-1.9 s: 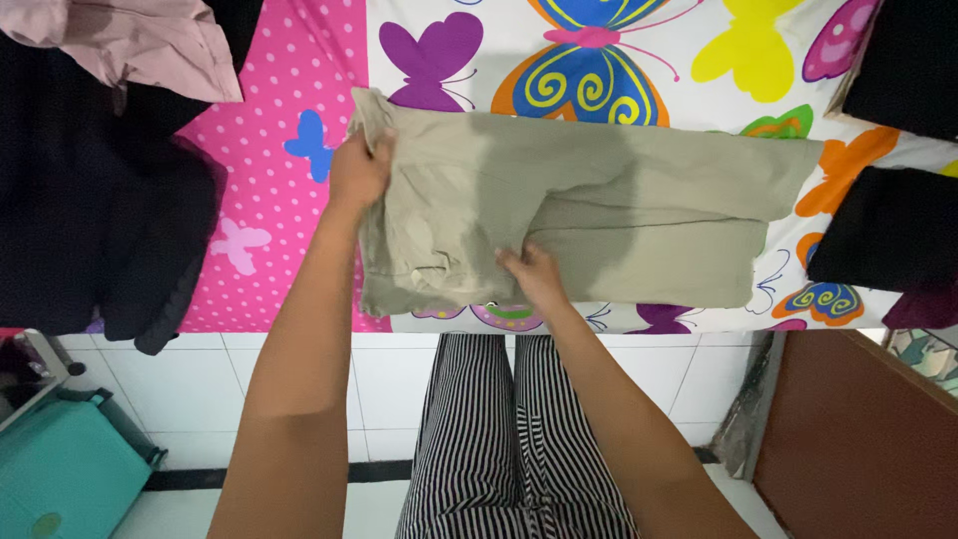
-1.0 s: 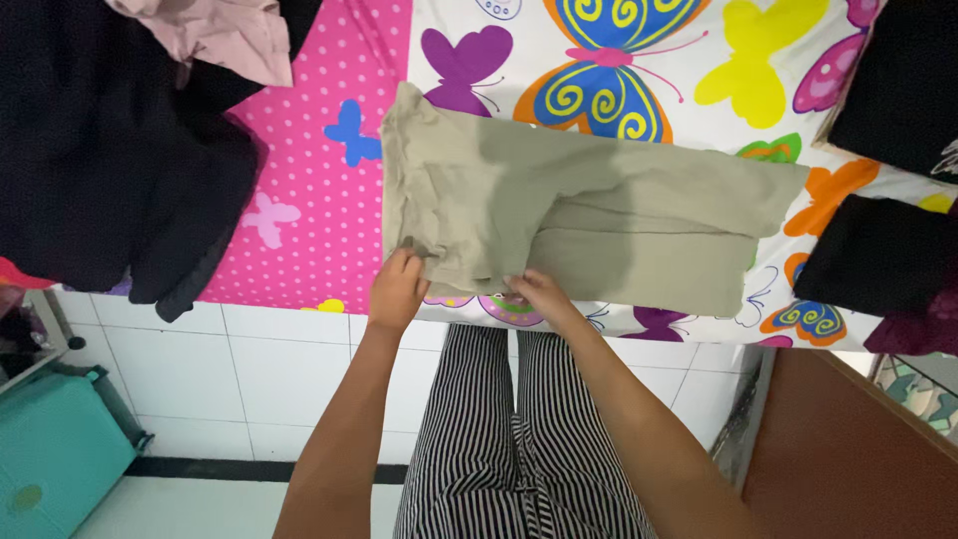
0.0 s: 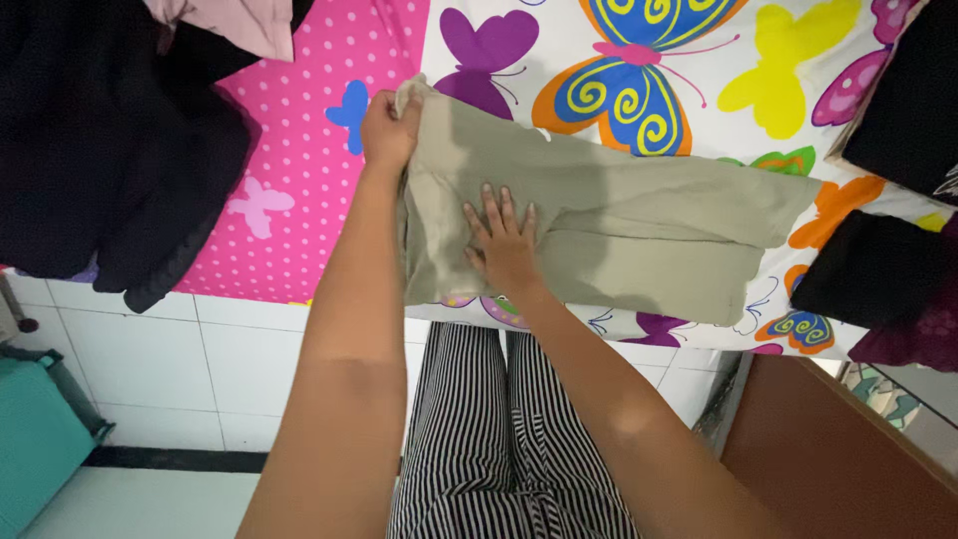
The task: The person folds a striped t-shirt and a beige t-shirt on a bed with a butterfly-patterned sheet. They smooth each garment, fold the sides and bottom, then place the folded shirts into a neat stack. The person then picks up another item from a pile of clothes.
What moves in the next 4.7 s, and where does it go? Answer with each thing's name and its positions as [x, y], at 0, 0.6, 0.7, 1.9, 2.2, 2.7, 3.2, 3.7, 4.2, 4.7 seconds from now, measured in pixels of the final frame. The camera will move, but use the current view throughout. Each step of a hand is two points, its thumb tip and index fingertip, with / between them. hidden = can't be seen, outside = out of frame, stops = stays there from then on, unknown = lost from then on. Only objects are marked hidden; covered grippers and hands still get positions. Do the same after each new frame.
beige t-shirt with white lettering: [591, 222] [587, 213] [587, 215] [581, 147] [591, 140] [560, 153] [561, 156] [587, 139] [582, 140] [558, 200]
left hand: [419, 95]/[404, 101] [414, 102]/[376, 88] [435, 128]/[394, 102] outside outside [644, 248]/[645, 212] [641, 249]/[635, 229] [507, 35]/outside [404, 30]/outside [428, 213]/[404, 183]
right hand: [465, 250]/[463, 200] [721, 233]/[754, 218] [753, 244]/[777, 232] [858, 60]/[871, 43] [838, 92]/[877, 64] [767, 191]/[778, 191] [781, 219]/[771, 226] [838, 111]/[875, 76] [885, 129]/[893, 118] [743, 179]/[759, 161]

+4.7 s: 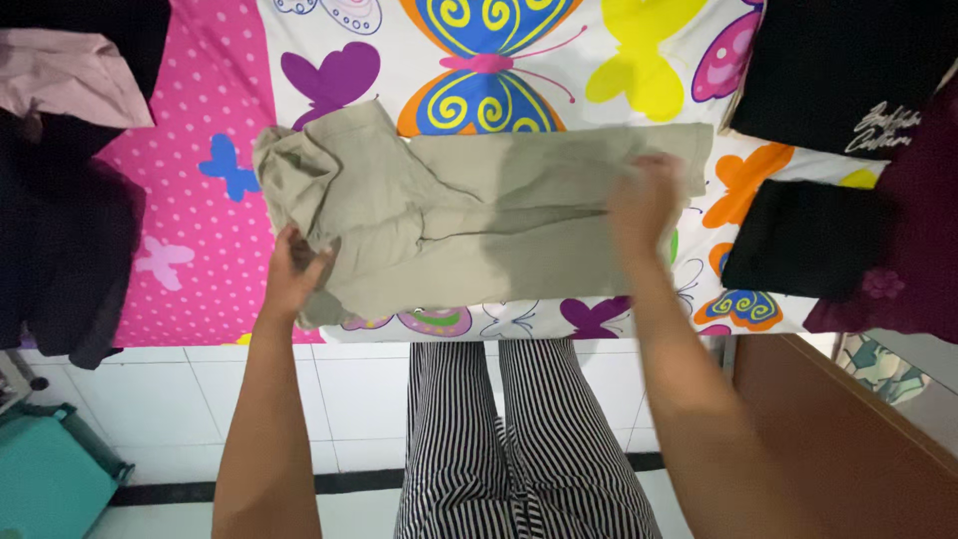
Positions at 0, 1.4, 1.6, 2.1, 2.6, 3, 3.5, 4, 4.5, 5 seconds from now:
beige t-shirt with white lettering: [479, 217] [487, 216] [485, 219] [482, 216] [484, 214] [491, 214] [479, 220] [480, 217] [476, 226] [417, 217]
left hand: [328, 253]/[302, 227] [286, 231]/[291, 244] [290, 223]/[249, 217] [217, 113]/[244, 133] [246, 135]/[238, 131] [259, 164]/[225, 142] [280, 235]/[274, 191] [506, 279]/[509, 241] [615, 249]/[601, 205] [444, 199]/[459, 199]
right hand: [620, 185]/[631, 166] [411, 225]/[429, 230] [389, 242]/[397, 212] [313, 242]/[295, 197] [326, 236]/[312, 191] [331, 234]/[319, 186] [541, 225]/[556, 192] [658, 243]/[677, 247] [664, 198]/[671, 190] [483, 271]/[504, 233]

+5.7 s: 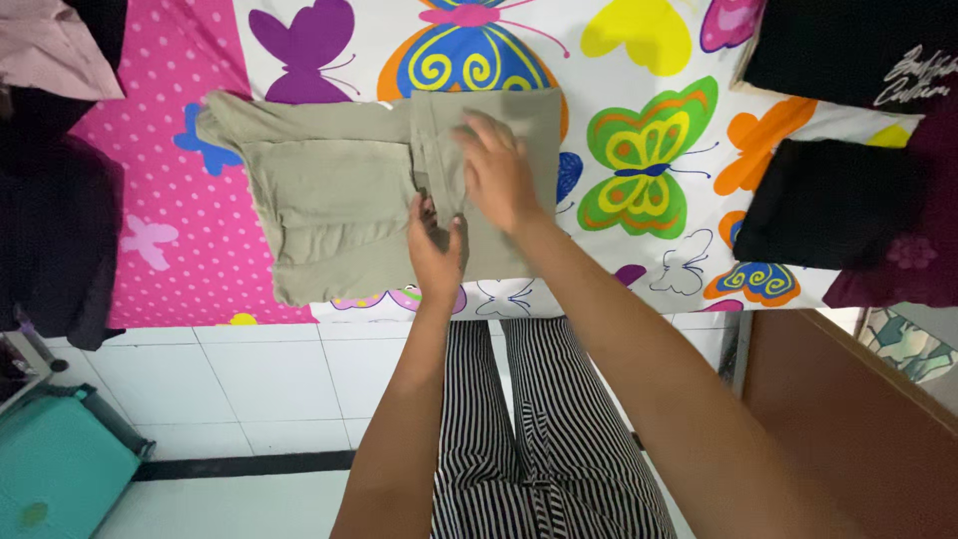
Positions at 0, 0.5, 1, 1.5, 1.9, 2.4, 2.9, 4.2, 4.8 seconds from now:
beige t-shirt with white lettering: [404, 195] [398, 196] [403, 193] [412, 198] [418, 194] [429, 199] [536, 189] [507, 269] [520, 270]
left hand: [459, 218]/[420, 194] [456, 217]/[408, 179] [454, 211]/[439, 208] [460, 202]/[441, 204] [529, 225]/[504, 203] [586, 252]/[582, 235] [570, 300]/[572, 294] [427, 268]/[417, 250] [444, 235]/[436, 222]
right hand: [473, 162]/[459, 131] [465, 173]/[452, 150] [451, 148]/[448, 101] [517, 124]/[520, 102] [560, 99]/[569, 95] [591, 135]/[600, 129] [683, 134]/[691, 129] [497, 359]/[491, 330] [576, 235]/[570, 231]

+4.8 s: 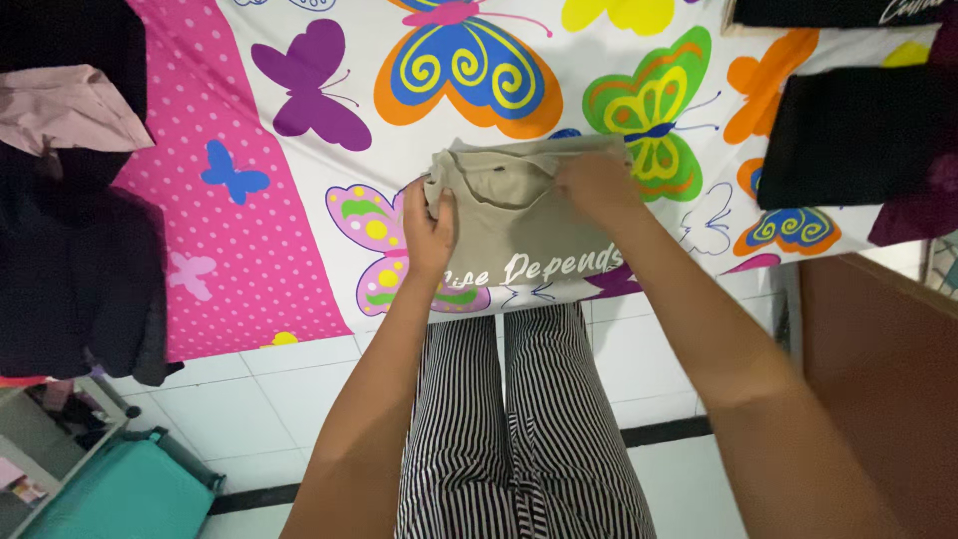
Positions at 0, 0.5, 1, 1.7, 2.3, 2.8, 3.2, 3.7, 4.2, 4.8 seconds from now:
beige t-shirt with white lettering: [524, 222] [517, 218] [523, 210] [523, 211] [522, 234] [696, 449] outside outside outside outside
left hand: [445, 193]/[437, 184] [464, 207]/[437, 174] [448, 200]/[430, 174] [429, 175]/[428, 192] [463, 237]/[453, 236] [435, 510]/[488, 409] outside outside [943, 399]/[907, 333] outside
right hand: [575, 181]/[569, 179] [550, 174]/[563, 157] [593, 139]/[585, 114] [577, 178]/[587, 141] [594, 247]/[592, 237] outside/[922, 406] outside outside outside outside

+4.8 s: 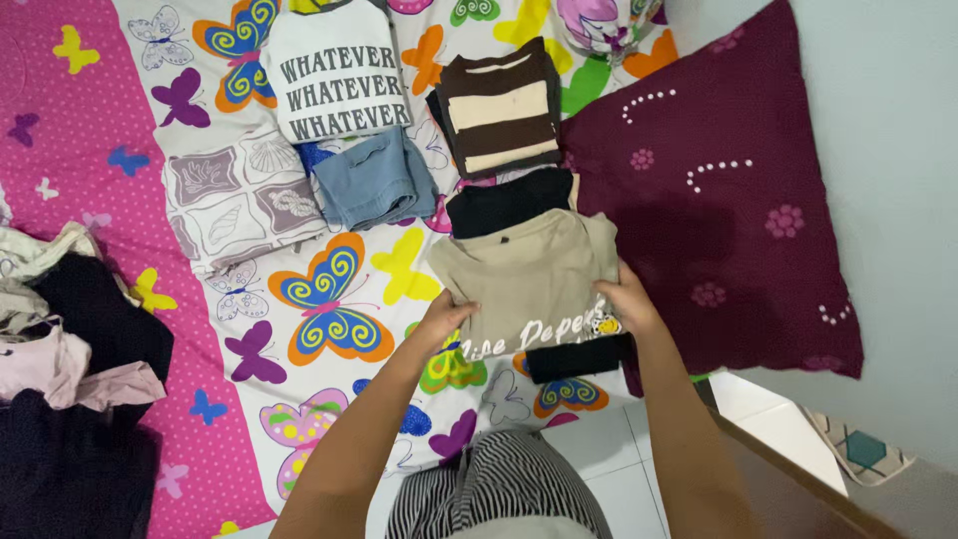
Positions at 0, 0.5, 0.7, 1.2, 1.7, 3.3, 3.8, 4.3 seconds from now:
beige t-shirt with white lettering: [527, 284] [502, 202] [498, 206] [502, 229] stops
left hand: [475, 307]/[471, 292] [478, 259]/[453, 215] [489, 263]/[478, 215] [456, 261]/[420, 228] [407, 302]/[364, 265] unknown
right hand: [592, 284]/[597, 253] [550, 216]/[572, 186] [512, 215]/[525, 181] [523, 226]/[535, 193] [466, 323]/[476, 282] [419, 435]/[452, 378] [420, 426]/[455, 369] [427, 416]/[456, 365]

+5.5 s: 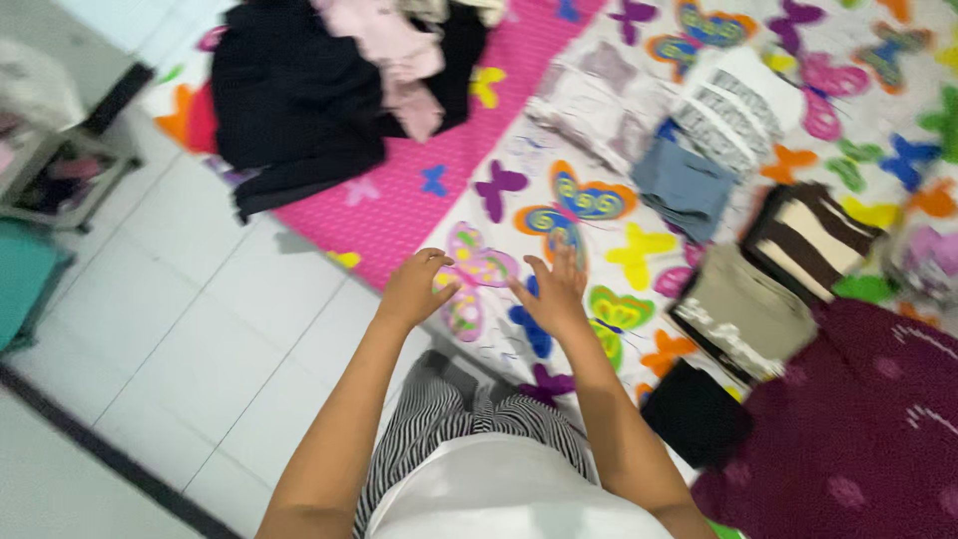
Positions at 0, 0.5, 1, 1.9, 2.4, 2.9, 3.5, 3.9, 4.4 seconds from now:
pale pink top: [392, 52] [392, 52] [392, 52] [376, 46] [285, 41] [279, 39] [284, 37] [289, 44] [298, 47]
light beige strappy top: [424, 9] [424, 9] [424, 9] [424, 9] [357, 56] [393, 48] [403, 51] [407, 63] [399, 64]
left hand: [456, 289]/[450, 264] [276, 268]/[269, 249] [218, 151]/[225, 134] [211, 77]/[219, 74] outside outside outside outside outside
right hand: [509, 285]/[526, 262] [348, 228]/[369, 208] [349, 131]/[370, 121] [399, 37]/[402, 57] [287, 44]/[295, 51] [278, 69]/[288, 70] [284, 69]/[292, 76] [290, 70]/[295, 70] [294, 63]/[303, 71]

